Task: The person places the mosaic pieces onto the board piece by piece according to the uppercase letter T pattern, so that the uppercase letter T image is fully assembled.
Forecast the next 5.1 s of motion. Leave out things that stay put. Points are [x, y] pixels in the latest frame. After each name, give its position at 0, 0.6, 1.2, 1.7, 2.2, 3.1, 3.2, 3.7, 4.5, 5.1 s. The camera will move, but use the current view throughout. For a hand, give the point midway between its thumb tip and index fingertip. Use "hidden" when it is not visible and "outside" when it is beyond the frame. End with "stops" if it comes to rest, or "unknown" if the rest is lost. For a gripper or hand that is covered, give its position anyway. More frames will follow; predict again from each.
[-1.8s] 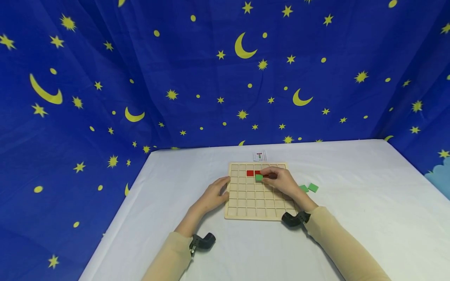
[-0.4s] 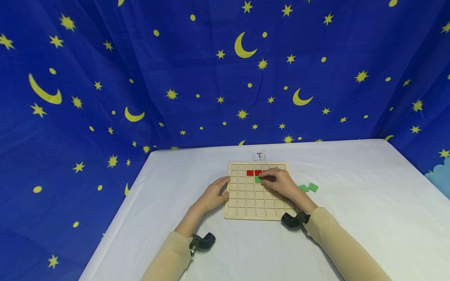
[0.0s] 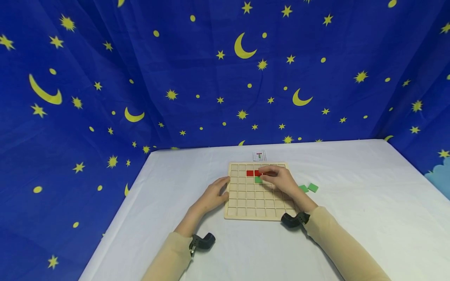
green square mosaic tile: [313, 188] [313, 188] [313, 188] [313, 188] [314, 187] [314, 186] [314, 185] [317, 176] [299, 165] [273, 168]
right hand: [258, 175] [280, 162] [312, 167] [317, 179] [313, 186] [316, 185] [317, 185] [319, 176] [300, 164] [276, 166]

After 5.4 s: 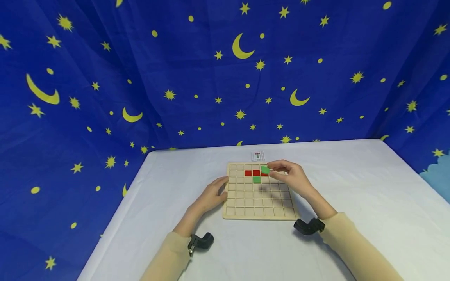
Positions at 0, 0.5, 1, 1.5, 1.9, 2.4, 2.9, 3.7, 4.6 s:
green square mosaic tile: [265, 170] [260, 176] [258, 184] stops
right hand: [267, 169] [261, 176] [259, 184] [258, 186] [258, 187] [257, 186] [258, 183] [293, 170] [302, 185]

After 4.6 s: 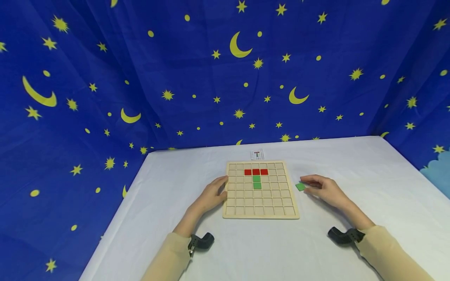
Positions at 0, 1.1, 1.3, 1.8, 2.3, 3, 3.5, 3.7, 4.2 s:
green square mosaic tile: [301, 187] [302, 181] [301, 176] [281, 175] [262, 178] [258, 188] [258, 191] stops
right hand: [301, 184] [302, 179] [301, 175] [281, 174] [262, 177] [258, 187] [256, 191] stops

